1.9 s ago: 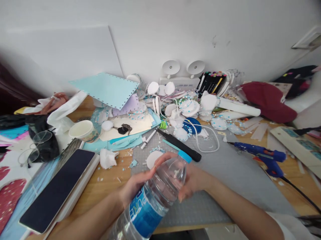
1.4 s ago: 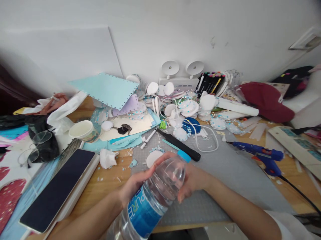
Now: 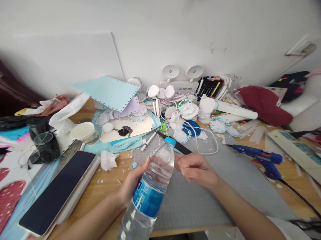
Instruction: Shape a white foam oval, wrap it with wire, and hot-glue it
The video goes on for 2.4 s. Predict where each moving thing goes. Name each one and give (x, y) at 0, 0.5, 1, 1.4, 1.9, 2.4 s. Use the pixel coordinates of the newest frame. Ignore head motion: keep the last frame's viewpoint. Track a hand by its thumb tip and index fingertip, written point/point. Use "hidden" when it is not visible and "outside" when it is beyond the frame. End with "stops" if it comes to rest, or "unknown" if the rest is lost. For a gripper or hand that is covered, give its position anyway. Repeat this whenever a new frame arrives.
clear plastic water bottle with blue label: (148, 195) (149, 200) (150, 202) (151, 207) (150, 205) (149, 202)
left hand: (154, 157)/(167, 167) (157, 167)/(169, 168) (161, 169)/(173, 164) (162, 174)/(174, 177) (161, 174)/(170, 181) (156, 172)/(168, 173)
right hand: (181, 172)/(193, 185) (190, 148)/(172, 152) (178, 165)/(165, 148) (192, 169)/(175, 159) (179, 154)/(166, 161) (183, 185)/(165, 151)

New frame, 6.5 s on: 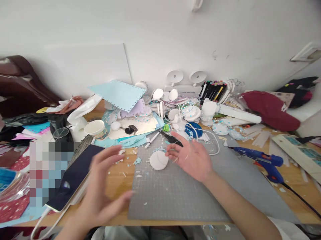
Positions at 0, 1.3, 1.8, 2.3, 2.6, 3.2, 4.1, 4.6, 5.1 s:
white foam oval: (159, 160) (159, 160) (160, 160) (158, 160) (155, 159) (153, 158) (149, 156) (154, 158) (154, 156)
thin curled metal wire: (181, 153) (171, 157) (189, 164) (188, 165) (188, 166) (187, 168) (164, 167) (167, 172) (186, 162)
right hand: (191, 138)/(172, 133) (173, 159)/(168, 154) (174, 146)/(175, 151) (166, 153)/(170, 163) (163, 158)/(166, 167) (164, 157)/(168, 166) (162, 191)/(166, 146) (158, 186)/(166, 153) (193, 166)/(167, 143)

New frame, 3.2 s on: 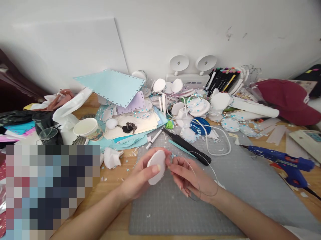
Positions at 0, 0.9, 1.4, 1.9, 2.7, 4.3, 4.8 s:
thin curled metal wire: (199, 177) (171, 180) (176, 187) (201, 177) (195, 173) (179, 179) (209, 177)
left hand: (159, 166)/(169, 154) (160, 163)/(162, 154) (164, 167)/(168, 155) (143, 146)/(170, 149) (143, 143)/(169, 149) (148, 164)/(168, 151) (139, 150)/(170, 152)
right hand: (169, 163)/(174, 173) (169, 210)/(172, 152) (163, 200)/(173, 162) (214, 186)/(173, 148) (192, 192)/(172, 146) (173, 199)/(171, 146) (204, 198)/(172, 147)

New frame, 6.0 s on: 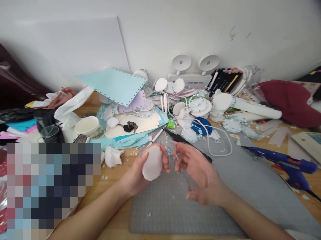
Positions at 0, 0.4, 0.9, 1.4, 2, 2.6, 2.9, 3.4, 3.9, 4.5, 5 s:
white foam oval: (152, 163) (155, 161) (160, 164) (160, 162) (153, 154) (146, 163) (147, 168) (152, 163) (158, 163) stops
thin curled metal wire: (185, 176) (180, 182) (189, 166) (178, 167) (199, 154) (216, 158) (194, 155) (201, 175) (185, 176) (176, 174) (190, 175)
left hand: (148, 149)/(166, 153) (146, 147)/(167, 147) (148, 150)/(169, 144) (147, 143)/(168, 143) (143, 137)/(161, 139) (135, 145)/(160, 145) (133, 150)/(163, 149) (139, 147)/(166, 147) (148, 155)/(165, 143) (148, 151)/(167, 144) (156, 157)/(165, 143)
right hand: (190, 204)/(178, 145) (183, 212)/(177, 151) (200, 198)/(179, 144) (176, 195)/(172, 147) (192, 170)/(191, 133) (225, 175)/(196, 136) (196, 187)/(173, 133) (199, 199)/(179, 140) (184, 202)/(174, 146) (178, 197)/(168, 148) (186, 198)/(181, 148)

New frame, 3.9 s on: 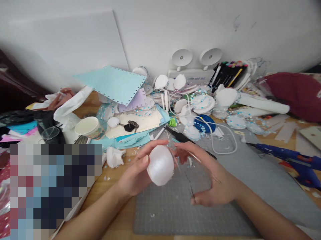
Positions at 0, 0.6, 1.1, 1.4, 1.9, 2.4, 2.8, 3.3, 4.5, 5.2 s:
white foam oval: (160, 165) (163, 165) (162, 164) (163, 163) (160, 162) (159, 161) (160, 162) (157, 160) (154, 159) (158, 159)
thin curled metal wire: (190, 177) (180, 175) (194, 176) (215, 166) (212, 165) (199, 166) (180, 172) (187, 174) (187, 171) (199, 165)
left hand: (149, 157)/(167, 143) (150, 152)/(169, 144) (158, 158)/(167, 143) (155, 150)/(169, 144) (146, 143)/(168, 144) (146, 145)/(167, 143) (146, 151)/(168, 144) (146, 154)/(163, 142) (139, 152)/(159, 139) (146, 141)/(163, 137)
right hand: (190, 205)/(177, 146) (182, 198)/(171, 148) (191, 200)/(184, 147) (230, 191)/(189, 143) (226, 185)/(190, 140) (197, 194)/(181, 145) (179, 199)/(173, 152) (179, 192)/(180, 147) (185, 199)/(184, 146) (212, 162)/(181, 142)

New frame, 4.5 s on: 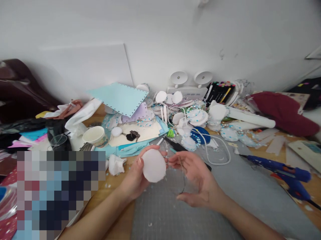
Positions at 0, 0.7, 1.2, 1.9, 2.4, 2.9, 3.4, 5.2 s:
white foam oval: (153, 165) (156, 166) (159, 166) (155, 160) (159, 162) (159, 162) (162, 165) hidden
thin curled metal wire: (181, 175) (190, 170) (197, 176) (228, 191) (245, 199) (245, 199) (245, 199) hidden
blue hot glue gun: (284, 173) (284, 173) (284, 173) (284, 173) (284, 173) (284, 173) outside (221, 147)
left hand: (141, 158)/(158, 148) (147, 150)/(162, 146) (148, 154)/(164, 149) (144, 153)/(157, 144) (149, 154)/(157, 142) (149, 154)/(160, 144) (151, 159)/(161, 147) unknown
right hand: (179, 202)/(179, 154) (201, 168)/(177, 151) (192, 189)/(180, 150) (211, 176)/(220, 142) (253, 201)/(264, 181) (283, 186)/(291, 182) outside (204, 151)/(214, 156)

